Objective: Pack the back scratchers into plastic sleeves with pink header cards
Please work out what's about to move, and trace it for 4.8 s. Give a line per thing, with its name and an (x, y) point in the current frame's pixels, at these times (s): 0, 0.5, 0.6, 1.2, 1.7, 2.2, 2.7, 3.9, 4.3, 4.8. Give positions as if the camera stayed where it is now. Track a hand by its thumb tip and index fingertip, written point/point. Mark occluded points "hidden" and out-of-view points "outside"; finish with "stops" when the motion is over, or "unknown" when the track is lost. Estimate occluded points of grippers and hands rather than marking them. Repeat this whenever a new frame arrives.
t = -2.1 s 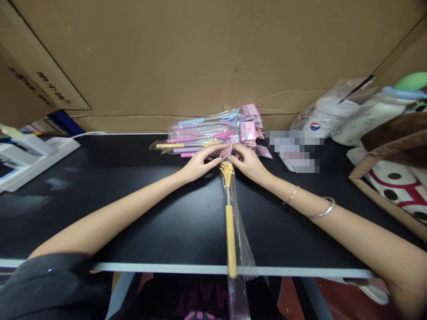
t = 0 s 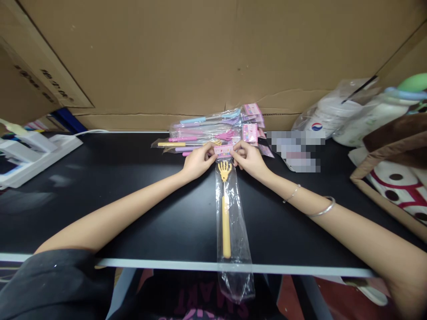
yellow back scratcher: (225, 210) (226, 207) (226, 206) (223, 204) (224, 203) (223, 204) (224, 204) (219, 206) (208, 206) (203, 193)
clear plastic sleeve: (232, 222) (232, 220) (233, 220) (229, 210) (229, 209) (229, 210) (229, 211) (225, 211) (212, 213) (209, 199)
pink header card: (223, 152) (224, 150) (224, 150) (223, 149) (224, 150) (223, 150) (223, 150) (223, 150) (223, 150) (237, 136)
right hand: (227, 151)/(234, 153) (230, 152)/(236, 153) (230, 153)/(236, 154) (231, 155)/(235, 152) (233, 155)/(233, 149) (233, 155)/(233, 147) (234, 155)/(232, 146) (230, 163)/(226, 161) (215, 184)/(212, 186) (218, 171)/(217, 174)

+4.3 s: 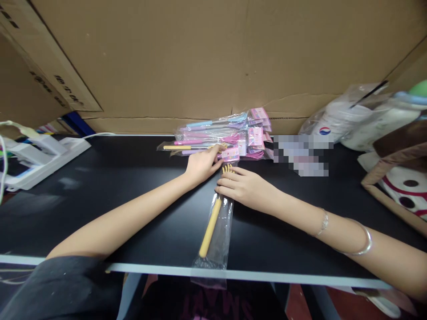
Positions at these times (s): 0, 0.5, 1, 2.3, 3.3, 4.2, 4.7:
yellow back scratcher: (216, 211) (212, 198) (222, 106) (222, 118) stops
clear plastic sleeve: (220, 218) (218, 204) (224, 110) (226, 119) stops
pink header card: (230, 155) (246, 141) (275, 100) (264, 109) stops
left hand: (222, 159)/(223, 151) (220, 158)/(222, 155) (219, 160)/(223, 157) (219, 161)/(224, 160) stops
right hand: (223, 189)/(219, 190) (227, 176)/(224, 179) (237, 104)/(233, 106) (234, 166)/(229, 167) stops

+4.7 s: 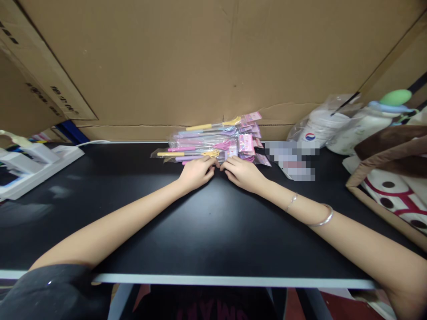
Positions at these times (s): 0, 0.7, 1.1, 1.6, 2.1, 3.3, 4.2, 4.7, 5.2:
yellow back scratcher: (213, 125) (213, 125) (213, 125) (213, 125) (213, 125) (213, 125) (212, 125) (210, 152) (154, 181)
clear plastic sleeve: (218, 126) (218, 126) (218, 126) (218, 126) (218, 126) (218, 126) (215, 125) (218, 156) (149, 175)
pink header card: (252, 117) (252, 117) (252, 117) (252, 117) (252, 117) (252, 117) (248, 120) (232, 158) (226, 178)
left hand: (212, 167)/(217, 167) (212, 167)/(217, 167) (212, 168)/(217, 167) (212, 167)/(217, 167) (212, 167)/(217, 166) (212, 167)/(217, 166) (214, 168)/(218, 167) (220, 153)/(219, 148) (216, 171)/(213, 167)
right hand: (226, 171)/(222, 171) (225, 170)/(222, 171) (225, 170)/(221, 170) (225, 170)/(222, 171) (226, 170)/(221, 171) (225, 170)/(222, 171) (248, 121)/(247, 116) (226, 150)/(226, 149) (240, 173)/(241, 174)

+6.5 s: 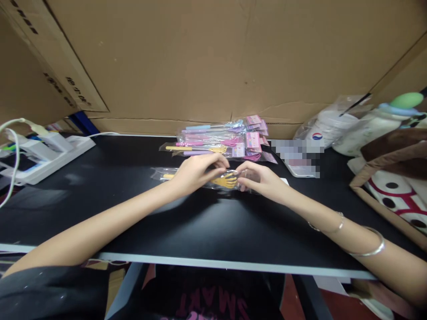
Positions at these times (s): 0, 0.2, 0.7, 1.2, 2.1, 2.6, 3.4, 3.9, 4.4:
yellow back scratcher: (212, 180) (212, 178) (215, 180) (191, 174) (225, 177) stops
clear plastic sleeve: (213, 182) (213, 174) (218, 177) (274, 153) (197, 152) (125, 155) (96, 163) stops
blue back scratcher: (213, 128) (213, 128) (213, 128) (213, 128) (213, 128) (213, 128) (213, 124) (151, 167) hidden
clear plastic sleeve: (218, 128) (218, 128) (218, 128) (218, 128) (218, 128) (218, 128) (218, 124) (158, 159) (151, 177)
pink header card: (253, 120) (253, 120) (253, 120) (253, 120) (253, 120) (253, 120) (253, 116) (236, 143) (227, 161)
left hand: (224, 168)/(224, 167) (184, 168)/(184, 167) (181, 179)/(181, 175) (156, 176)/(154, 176) (146, 153)/(155, 149) (121, 165)/(124, 157) (195, 139)/(197, 129) (221, 148)/(222, 148) (214, 164)/(219, 164)
right hand: (236, 180)/(236, 175) (249, 174)/(252, 172) (250, 177)/(253, 175) (313, 143)/(320, 144) (238, 169)/(233, 160) (251, 161)/(246, 159) (247, 117)/(244, 120) (248, 145)/(232, 140) (241, 159)/(234, 159)

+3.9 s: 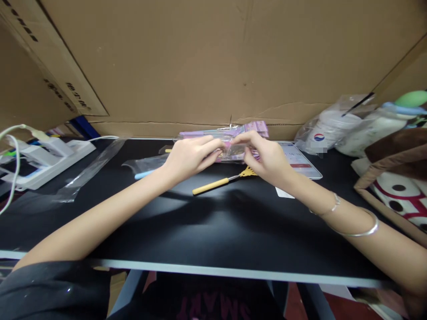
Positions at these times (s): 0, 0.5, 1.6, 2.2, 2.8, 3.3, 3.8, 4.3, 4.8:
yellow back scratcher: (225, 181) (225, 181) (225, 181) (225, 181) (225, 181) (225, 181) (225, 181) (225, 181) (234, 187)
blue back scratcher: (148, 172) hidden (165, 203) (195, 155) (204, 137) (195, 138) (238, 173) (240, 173) (251, 206)
clear plastic sleeve: (155, 165) (148, 183) (169, 179) (217, 129) (223, 80) (152, 94) (128, 126) (98, 166) (98, 166)
pink header card: (235, 148) (226, 165) (238, 154) (284, 188) stops
left hand: (220, 151)/(221, 151) (213, 167)/(218, 168) (228, 164)/(231, 150) (219, 132)/(218, 137) (230, 87)/(227, 99) (137, 74)/(145, 81) unknown
right hand: (247, 148)/(231, 143) (241, 162)/(233, 162) (237, 176)/(231, 159) (231, 101)/(238, 103) (220, 113)/(222, 97) (209, 159)/(211, 158) (252, 183)/(245, 176) (268, 192)/(254, 189) (253, 224)/(245, 214)

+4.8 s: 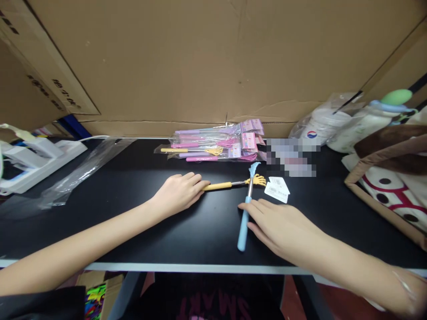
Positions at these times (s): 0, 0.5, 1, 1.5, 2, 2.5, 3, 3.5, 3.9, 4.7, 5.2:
yellow back scratcher: (231, 185) (210, 182) (220, 178) stops
blue back scratcher: (248, 203) (215, 188) (222, 182) stops
purple back scratcher: (204, 132) (204, 132) (208, 131) (206, 139) (200, 158) (194, 155) (213, 162) (200, 172) (197, 166) (194, 174) (194, 174)
clear plastic sleeve: (210, 131) (210, 131) (214, 130) (218, 134) (196, 156) (189, 154) (206, 165) (208, 168) (285, 134) (192, 150) (115, 148)
pink header card: (251, 125) (251, 125) (251, 124) (240, 128) (233, 148) (259, 152) (262, 180) stops
left hand: (202, 188)/(206, 183) (204, 191)/(203, 180) (203, 162)/(201, 160) (215, 137)/(214, 134) (215, 161)/(217, 145) (211, 160)/(211, 147) (226, 167)/(221, 153) (162, 176)/(164, 173) (159, 179)/(161, 174) (153, 163)/(165, 158) (112, 151)/(107, 147)
right hand: (250, 220)/(242, 211) (217, 183)/(217, 177) (246, 124)/(244, 125) (246, 122)/(236, 117) (238, 137)/(237, 135) (262, 150)/(262, 153) (234, 159)/(233, 153) (247, 163)/(252, 164) (309, 118)/(317, 117) (223, 146)/(216, 147) (254, 130)/(250, 126)

